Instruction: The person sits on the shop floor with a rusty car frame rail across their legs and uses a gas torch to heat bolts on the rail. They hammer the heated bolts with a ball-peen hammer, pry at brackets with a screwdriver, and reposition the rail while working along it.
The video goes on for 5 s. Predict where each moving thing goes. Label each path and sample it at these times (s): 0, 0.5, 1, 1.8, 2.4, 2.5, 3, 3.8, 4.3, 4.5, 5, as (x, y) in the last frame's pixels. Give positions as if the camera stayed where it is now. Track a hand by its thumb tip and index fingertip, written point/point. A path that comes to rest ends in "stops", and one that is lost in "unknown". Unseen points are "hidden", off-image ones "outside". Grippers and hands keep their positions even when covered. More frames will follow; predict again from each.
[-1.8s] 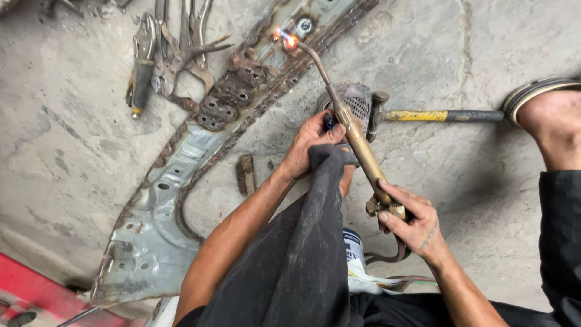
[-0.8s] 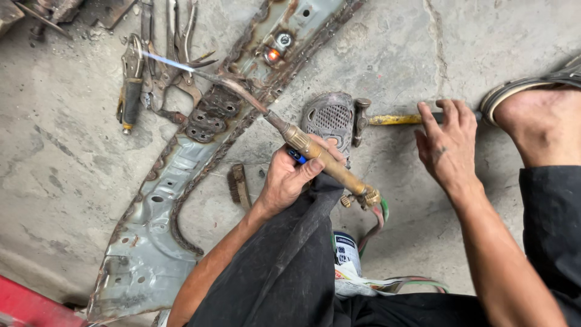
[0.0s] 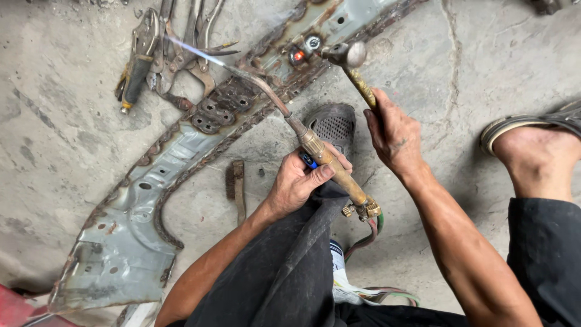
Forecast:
brass gas torch: (313, 144) (296, 139) (298, 142) (299, 143) (298, 145) (297, 143) (298, 145) (292, 141) (288, 145) (285, 144) (282, 145)
yellow and black handled hammer: (364, 89) (355, 88) (340, 80) (348, 93) (329, 80) (342, 89) (328, 84) (326, 84) (325, 105) (305, 88) (297, 80)
small blue lighter: (309, 161) (292, 154) (294, 157) (294, 158) (293, 159) (293, 159) (292, 160) (289, 158) (285, 161) (282, 159) (279, 161)
left hand: (333, 168)/(339, 160) (314, 162)/(323, 159) (316, 164)/(323, 160) (315, 162)/(321, 157) (314, 167)/(322, 163) (314, 165)/(321, 161) (312, 166)/(318, 159) (309, 164)/(315, 158) (306, 167)/(314, 162) (302, 165)/(309, 159) (296, 167)/(304, 160)
right hand: (369, 114)/(377, 91) (354, 98)/(358, 80) (349, 99)/(349, 78) (350, 103)/(352, 83) (342, 99)/(342, 78) (344, 97)/(344, 78) (342, 101)/(342, 80) (343, 99)/(341, 82) (335, 108)/(330, 93) (329, 104)/(320, 90) (324, 95)/(315, 79)

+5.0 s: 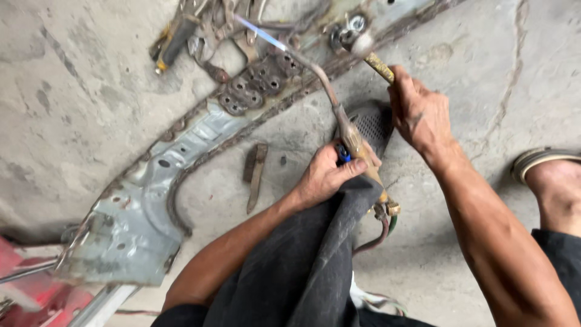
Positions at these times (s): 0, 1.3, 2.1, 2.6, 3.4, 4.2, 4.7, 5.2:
brass gas torch: (350, 136) (354, 136) (356, 133) (357, 132) (361, 134) (359, 135) (369, 141) (356, 158)
yellow and black handled hammer: (381, 68) (382, 78) (397, 68) (402, 68) (409, 56) (446, 128) (444, 133) (444, 133)
small blue lighter: (344, 153) (348, 154) (350, 151) (351, 150) (356, 153) (353, 154) (370, 161) (353, 176)
left hand: (365, 163)/(370, 156) (370, 162)/(376, 161) (373, 157)/(378, 154) (372, 159)/(377, 155) (378, 160)/(382, 159) (376, 158)/(381, 159) (391, 166)/(394, 162) (375, 181)/(384, 179)
right hand: (396, 90)/(395, 70) (396, 95)/(396, 76) (413, 95)/(418, 70) (417, 96)/(423, 73) (419, 85)/(428, 60) (446, 154)/(461, 134) (406, 205)/(399, 194) (405, 205)/(391, 209)

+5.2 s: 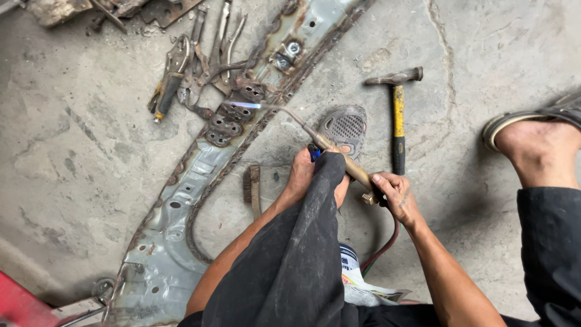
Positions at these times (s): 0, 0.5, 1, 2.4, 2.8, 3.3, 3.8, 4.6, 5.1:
brass gas torch: (322, 143) (333, 136) stops
yellow and black handled hammer: (399, 115) (399, 115) (399, 115) (362, 60) (357, 56) (364, 57) (373, 51) (370, 48) (380, 47)
rusty car frame rail: (221, 134) (221, 134) (221, 134) (236, 137) (238, 139) (243, 140) stops
small blue lighter: (315, 153) (310, 154) (168, 149) (167, 200) (165, 206) (168, 211) (163, 217) (163, 220) (166, 216)
left hand: (332, 152)/(342, 150) (322, 152)/(328, 150) (171, 138)/(167, 135) (179, 192)/(175, 203) (177, 198)/(172, 213) (180, 202)/(178, 214) (176, 210)/(170, 227) stops
right hand: (374, 175)/(367, 183) (360, 176)/(358, 151) (396, 145)/(410, 131) (373, 97)/(379, 78) (374, 89)/(377, 61) (377, 89)/(383, 60) (383, 92)/(391, 63) (385, 89)/(392, 57) (387, 83)/(398, 51)

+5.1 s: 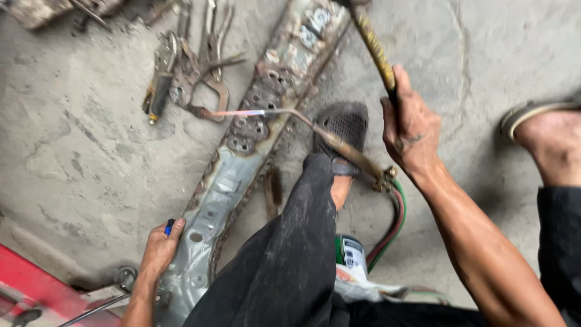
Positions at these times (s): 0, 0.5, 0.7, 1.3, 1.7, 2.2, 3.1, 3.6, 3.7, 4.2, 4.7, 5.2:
yellow and black handled hammer: (378, 53) (373, 59) (383, 41) (378, 43) (370, 57) (389, 64) (366, 61) (378, 63) (358, 67) (375, 56) (358, 64) (368, 58)
right hand: (385, 96)/(397, 63) (387, 98)/(394, 66) (390, 95)/(402, 61) (387, 101)/(398, 65) (383, 108)/(392, 75) (392, 107)/(411, 76) (380, 113)/(387, 79) (385, 102)/(402, 71) (375, 112)/(380, 74) (381, 106)/(395, 71) (373, 112)/(379, 76) (378, 102)/(387, 67)

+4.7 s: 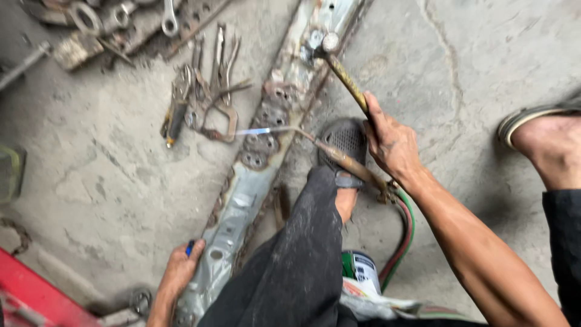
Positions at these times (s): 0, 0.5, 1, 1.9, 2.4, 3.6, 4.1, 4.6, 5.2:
brass gas torch: (336, 154) (336, 154) (336, 154) (336, 154) (336, 154) (347, 128) (356, 119) (350, 114) (350, 114)
yellow and black handled hammer: (350, 85) (357, 80) (356, 66) (370, 60) (422, 83) stops
rusty car frame rail: (256, 156) (257, 155) (256, 154) (257, 155) (259, 150) (261, 140) stops
small blue lighter: (190, 248) (189, 248) (190, 249) (192, 247) (201, 232) (339, 148) (343, 137) (336, 131) (337, 130)
left hand: (201, 241)/(200, 253) (201, 242)/(201, 254) (201, 241)/(201, 255) (203, 243)/(202, 251) (211, 226)/(213, 233) (356, 142)/(364, 126) (358, 134)/(365, 133) (353, 128)/(362, 129) (353, 127)/(363, 129)
right hand: (369, 127)/(370, 95) (372, 117)/(375, 87) (373, 112)/(377, 75) (379, 104)/(386, 71) (407, 153)/(418, 125) (389, 208)/(389, 185) (384, 206)/(386, 175) (376, 199)/(379, 172) (375, 198)/(378, 171)

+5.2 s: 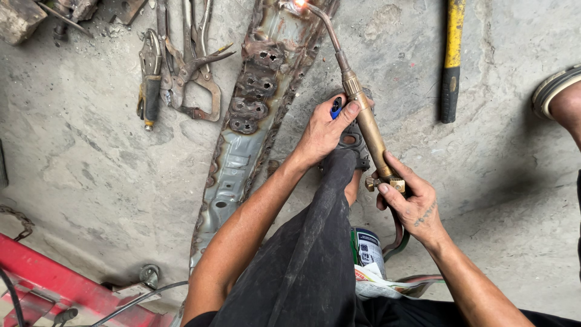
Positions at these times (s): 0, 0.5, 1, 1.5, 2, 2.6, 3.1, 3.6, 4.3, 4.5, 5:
left hand: (356, 105)/(369, 104) (356, 104)/(369, 105) (359, 107)/(367, 107) (357, 103)/(367, 105) (356, 103)/(367, 105) (354, 102)/(364, 104) (356, 101)/(359, 106) (354, 104)/(359, 105) (355, 100)/(360, 106) (356, 101)/(357, 109) (357, 104)/(359, 111)

